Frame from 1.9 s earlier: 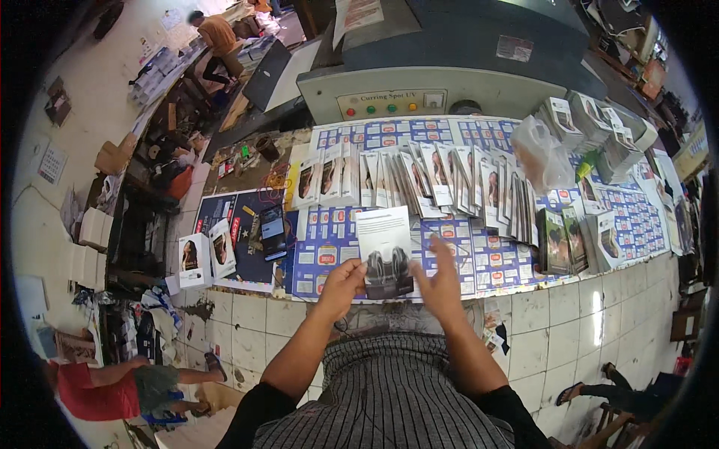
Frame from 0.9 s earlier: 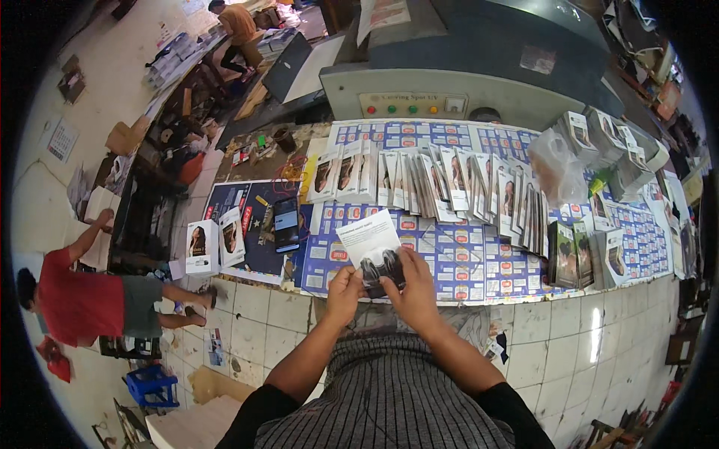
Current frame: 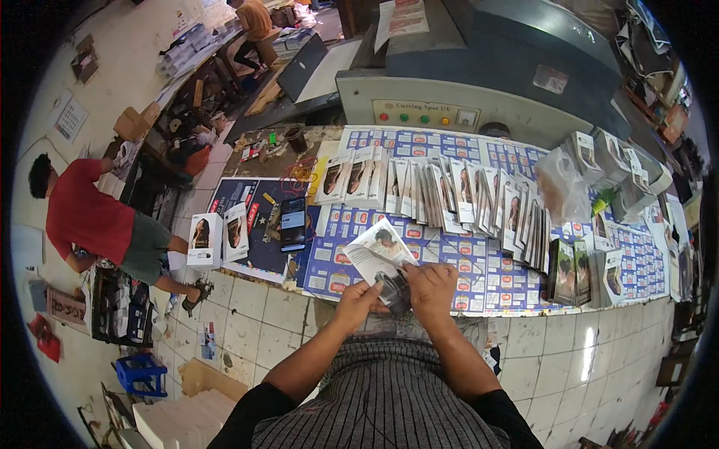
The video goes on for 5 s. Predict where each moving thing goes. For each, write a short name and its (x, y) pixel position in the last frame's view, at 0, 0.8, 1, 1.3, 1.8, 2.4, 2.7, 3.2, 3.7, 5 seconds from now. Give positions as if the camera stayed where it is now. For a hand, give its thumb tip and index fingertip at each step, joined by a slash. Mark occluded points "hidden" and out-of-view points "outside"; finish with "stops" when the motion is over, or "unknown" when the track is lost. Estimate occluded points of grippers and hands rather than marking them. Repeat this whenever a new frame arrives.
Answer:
bundle of printed leaflets: (382, 262) (380, 258) (380, 257) (378, 258) (389, 272) (397, 272) (400, 270) (388, 271) stops
left hand: (378, 281)/(386, 284) (379, 281)/(388, 282) (381, 280)/(389, 283) (381, 282)/(389, 285) (337, 268)/(379, 265) (374, 270)/(370, 249) (399, 286)/(397, 260) (387, 288)/(390, 260) (369, 273)/(370, 254) (373, 281)/(370, 256)
right hand: (408, 272)/(409, 266) (404, 268)/(409, 246) (402, 269)/(407, 246) (403, 269)/(407, 247) (394, 283)/(389, 273) (419, 275)/(423, 261) (423, 271)/(423, 259) (396, 278)/(397, 255) (384, 280)/(389, 253) (387, 268)/(391, 243)

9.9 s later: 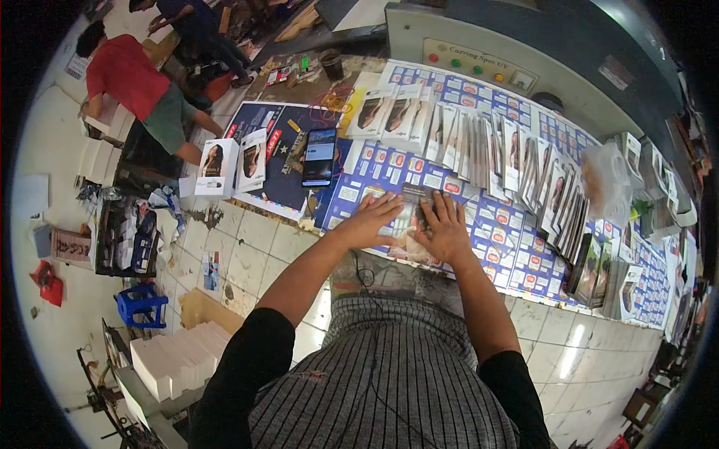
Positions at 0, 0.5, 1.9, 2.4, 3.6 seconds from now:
bundle of printed leaflets: (415, 223) (417, 225) (413, 224) (416, 224) (564, 200)
left hand: (392, 242)/(398, 204) (397, 247)/(411, 211) (389, 242)/(407, 209) (391, 242)/(401, 213) (392, 239)/(394, 211)
right hand: (413, 229)/(425, 197) (475, 232)/(491, 213) (451, 233)/(441, 220) (440, 238)/(456, 217) (540, 204)/(562, 206)

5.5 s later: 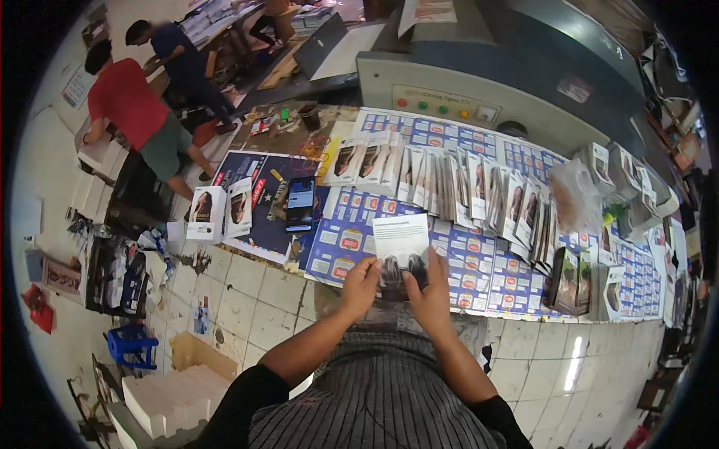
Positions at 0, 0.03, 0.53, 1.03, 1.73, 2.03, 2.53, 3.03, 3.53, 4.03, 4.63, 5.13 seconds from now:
bundle of printed leaflets: (402, 255) (403, 255) (391, 250) (401, 261) (400, 261) (393, 261) (385, 260) stops
left hand: (381, 260)/(386, 263) (381, 260)/(386, 263) (373, 260)/(379, 262) (377, 258)/(373, 246) (402, 279)/(406, 255) (375, 268)/(378, 248) (364, 258)/(368, 238) (370, 281)/(376, 250) stops
right hand: (407, 275)/(435, 246) (407, 275)/(434, 246) (399, 279)/(409, 251) (422, 270)/(429, 260) (416, 268)/(416, 255) (403, 271)/(410, 249) (386, 272)/(392, 245) (391, 273)/(397, 245) (390, 272)/(396, 245) (390, 268)/(396, 245) (391, 268)/(398, 243) (448, 273)/(455, 254)

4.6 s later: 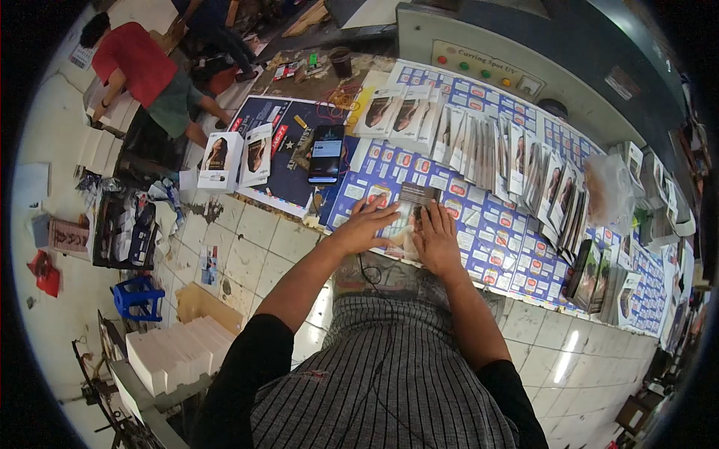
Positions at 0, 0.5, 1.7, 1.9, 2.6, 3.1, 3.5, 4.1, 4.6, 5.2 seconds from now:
bundle of printed leaflets: (411, 221) (410, 223) (408, 220) (409, 220) (576, 219) hidden hidden hidden hidden hidden
bundle of printed leaflets: hidden hidden hidden hidden hidden (584, 274) (464, 256) (429, 214) (426, 217) (405, 222)
left hand: (389, 243)/(398, 211) (389, 245)/(399, 214) (387, 242)/(399, 213) (387, 243)/(397, 212) (388, 241)/(391, 208) (392, 231)/(393, 206) (454, 265)/(463, 229) (417, 216)/(431, 207) (409, 216)/(424, 207) (377, 201)/(411, 197)
right hand: (415, 232)/(425, 206) (473, 244)/(483, 225) (470, 241)/(476, 219) (419, 232)/(437, 215) (572, 228)/(581, 221) (560, 289)/(569, 278) (474, 273)/(467, 266) (430, 249)/(471, 218) (429, 243)/(464, 213) (428, 244)/(436, 232)

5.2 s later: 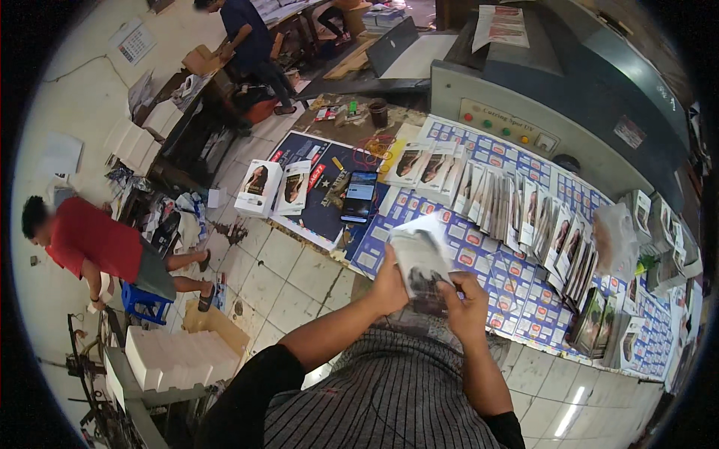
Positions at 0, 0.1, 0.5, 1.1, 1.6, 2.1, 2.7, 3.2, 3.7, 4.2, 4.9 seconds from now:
bundle of printed leaflets: (424, 263) (427, 273) (442, 268) stops
left hand: (401, 242)/(431, 241) (394, 238)/(430, 239) (417, 261)/(413, 240) (434, 291)/(445, 261) (415, 270)/(425, 247) (415, 261)/(422, 239) (419, 282)/(428, 258) stops
right hand: (442, 283)/(450, 273) (444, 281)/(448, 274) (466, 281)/(473, 275) (452, 281)/(455, 267) (439, 277)/(448, 254) (430, 278)/(442, 254) (442, 280)/(452, 250) stops

